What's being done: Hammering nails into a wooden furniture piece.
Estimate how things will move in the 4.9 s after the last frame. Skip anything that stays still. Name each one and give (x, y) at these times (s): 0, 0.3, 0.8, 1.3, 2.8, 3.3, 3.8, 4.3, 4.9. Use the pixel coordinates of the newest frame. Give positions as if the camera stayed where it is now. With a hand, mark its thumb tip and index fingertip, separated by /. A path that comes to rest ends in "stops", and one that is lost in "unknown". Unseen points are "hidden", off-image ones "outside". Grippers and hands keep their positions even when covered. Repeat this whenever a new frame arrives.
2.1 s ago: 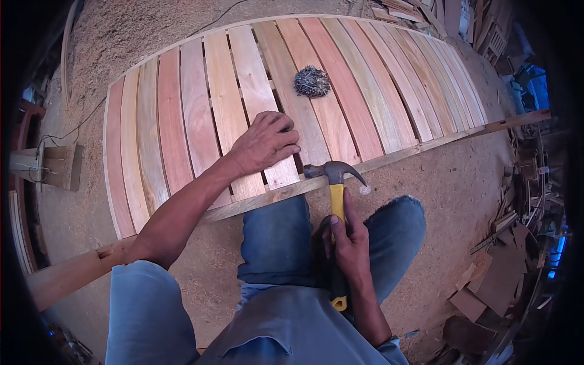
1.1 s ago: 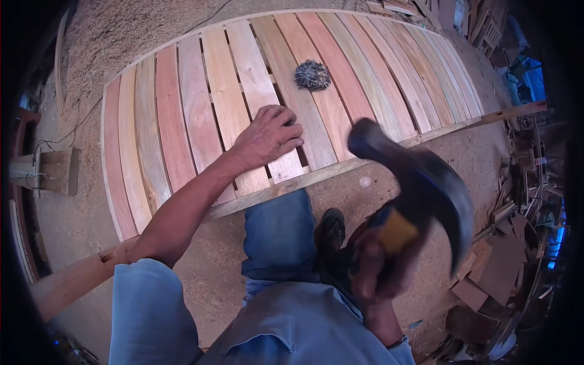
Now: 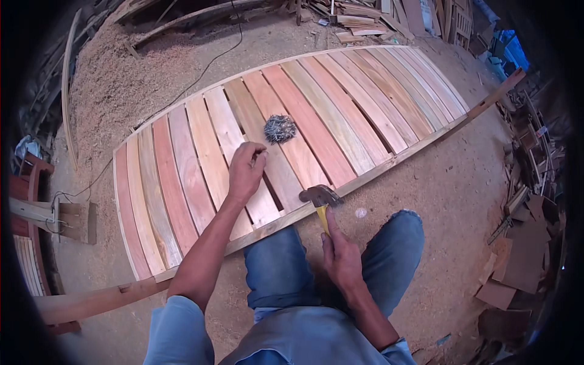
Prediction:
yellow-handled claw hammer: (322, 213) (323, 209) (322, 205) (323, 200) (362, 211) (388, 220) (388, 221) (388, 221) (350, 215)
round clump of nails: (280, 129) (280, 129) (280, 129) (280, 129) (280, 129) (268, 126) (333, 119) stops
left hand: (266, 157)/(264, 150) (284, 146)/(280, 125) (280, 135)/(274, 129) (239, 168)/(237, 167) (280, 169)/(259, 144) (272, 136)/(257, 114) (337, 133)/(322, 101) (287, 176)/(288, 168) (295, 176)/(291, 170)
right hand: (325, 239)/(331, 209) (330, 234)/(333, 204) (331, 229)/(329, 200) (337, 223)/(330, 193) (369, 233)/(371, 204) (385, 240)/(395, 217) (386, 238)/(392, 215) (390, 236)/(394, 213) (353, 233)/(355, 205)

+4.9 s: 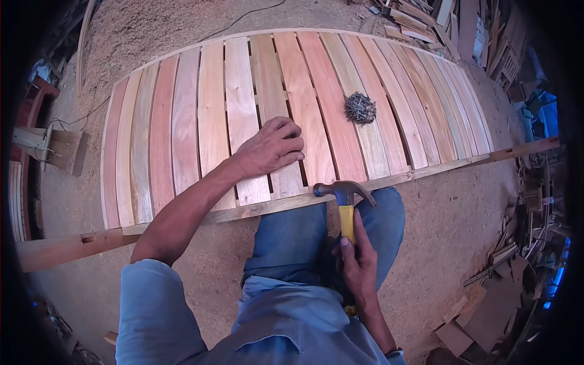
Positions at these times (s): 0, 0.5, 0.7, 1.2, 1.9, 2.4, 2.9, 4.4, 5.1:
yellow-handled claw hammer: (347, 219) (322, 211) (353, 225) (338, 233) (299, 212) (383, 241) (387, 233) stops
left hand: (300, 157)/(297, 148) (300, 158)/(297, 150) (297, 159)/(295, 152) (298, 160)/(297, 153) (291, 161)/(290, 152) (346, 97)/(340, 92) (349, 94)/(345, 95) (347, 89)/(342, 87) (345, 83)/(347, 81)
right hand: (344, 240)/(356, 211) (323, 239)/(331, 206) (342, 249)/(363, 213) (334, 242)/(341, 219) (314, 240)/(311, 215) (377, 257)/(388, 237) (381, 247)/(396, 227) stops

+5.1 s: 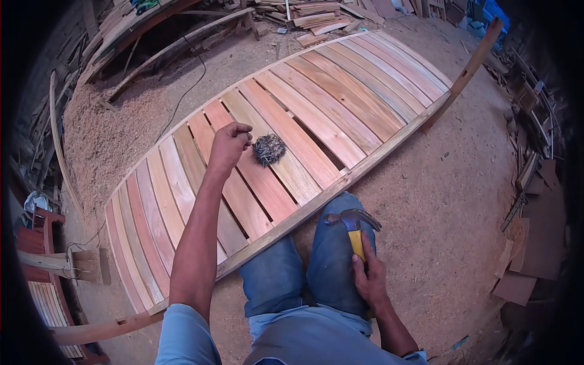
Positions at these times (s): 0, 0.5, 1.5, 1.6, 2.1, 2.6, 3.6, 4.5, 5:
yellow-handled claw hammer: (356, 242) (346, 242) (284, 243) (289, 241) (317, 229) (309, 234) (308, 235) (281, 250) (293, 242)
small metal nail: (249, 138) (232, 226) (258, 234) (262, 234) hidden hidden hidden hidden hidden
left hand: (247, 134)/(251, 130) (231, 226)/(232, 222) (262, 238)/(259, 231) (260, 238)/(259, 232) (256, 204)/(254, 182) (257, 206)/(253, 185) unknown
right hand: (355, 257)/(364, 231) (345, 262)/(355, 231) (302, 269)/(291, 243) (302, 264)/(292, 238) (317, 246)/(323, 219) (310, 249)/(315, 223) (309, 254)/(314, 226) (288, 273)/(278, 246) (303, 265)/(297, 239)

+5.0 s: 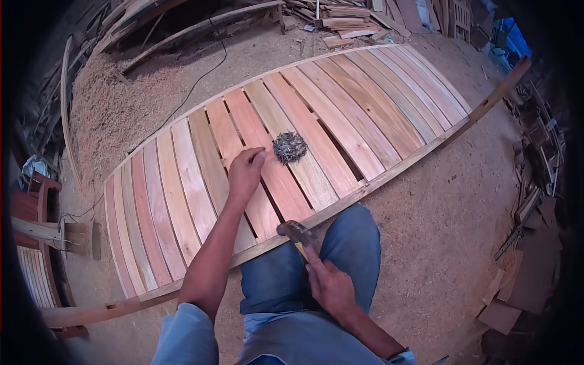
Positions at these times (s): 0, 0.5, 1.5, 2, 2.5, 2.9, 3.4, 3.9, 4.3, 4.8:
yellow-handled claw hammer: (301, 247) (299, 246) (319, 233) (339, 232) (355, 247) (355, 245) (351, 244) (362, 245) stops
round clump of nails: (289, 147) (289, 147) (289, 147) (289, 147) (296, 143) (296, 115) (338, 113) (343, 112) stops
small metal nail: hidden (267, 144) (293, 219) (297, 221) hidden hidden hidden hidden hidden hidden
left hand: (262, 152)/(261, 145) (264, 137)/(264, 138) (294, 224)/(293, 218) (290, 223)/(292, 217) (300, 162)/(290, 128) (304, 120)/(293, 107) (343, 125)/(338, 97) (296, 190)/(293, 182) (301, 192)/(295, 181) (302, 192)/(295, 181)
right hand: (308, 271)/(307, 245) (308, 271)/(306, 244) (332, 264)/(327, 235) (341, 254)/(348, 223) (354, 264)/(365, 239) (353, 262)/(364, 237) (350, 259)/(360, 235) (359, 257)/(369, 236) stops

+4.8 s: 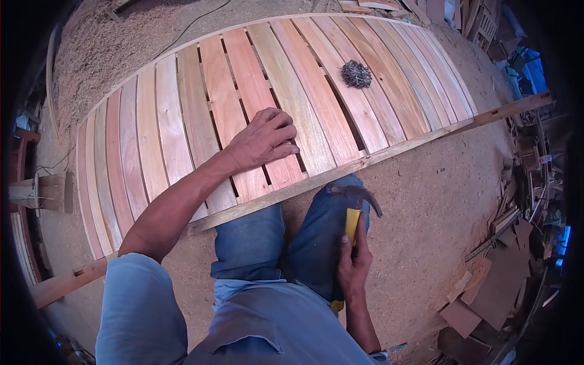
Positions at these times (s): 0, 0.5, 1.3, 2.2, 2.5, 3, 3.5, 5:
yellow-handled claw hammer: (352, 222) (307, 205) (314, 210) (407, 189) (417, 184) (406, 169) (347, 175) (372, 189)
small metal nail: hidden hidden hidden hidden (331, 61) (281, 134) (293, 172) hidden
left hand: (296, 152)/(290, 138) (296, 151)/(292, 139) (295, 151)/(291, 136) (330, 64)/(327, 64) (333, 54)/(331, 53) (285, 126)/(277, 123) (291, 172)/(290, 166) (311, 144)/(315, 126)
right hand: (348, 237)/(363, 214) (319, 230)/(333, 198) (311, 238)/(329, 207) (405, 203)/(413, 181) (414, 196)/(421, 176) (407, 186)/(411, 159) (357, 199)/(354, 168) (375, 208)/(380, 177)

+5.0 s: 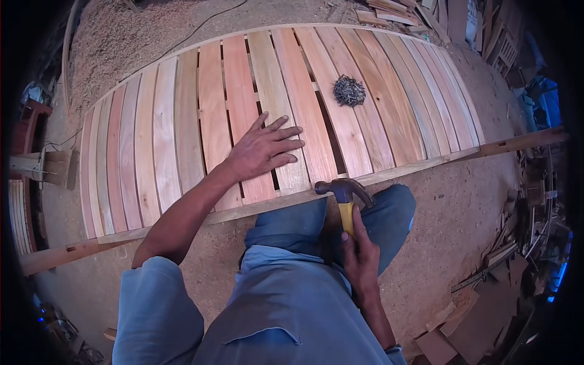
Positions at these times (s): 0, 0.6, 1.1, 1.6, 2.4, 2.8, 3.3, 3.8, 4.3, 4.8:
yellow-handled claw hammer: (347, 215) (342, 213) (369, 244) (310, 207) (381, 250) (386, 253) (387, 238) (372, 219) (347, 208) (364, 204)
small metal nail: hidden hidden hidden hidden hidden (330, 68) (303, 145) (320, 180) (318, 180) hidden
left hand: (293, 161)/(300, 143) (292, 162)/(299, 145) (291, 164)/(298, 148) (289, 162)/(296, 146) (344, 75)/(331, 68) (335, 64)/(334, 64) (300, 146)/(304, 140) (314, 186)/(318, 182) (313, 188)/(318, 182) (303, 163)/(314, 111)
right hand: (347, 235)/(358, 205) (342, 234)/(353, 203) (348, 247)/(359, 226) (323, 236)/(320, 213) (374, 265)/(388, 247) (378, 264)/(394, 249) (381, 254)/(397, 234) (362, 236)/(380, 208) (350, 236)/(356, 208) (361, 226)/(374, 198)

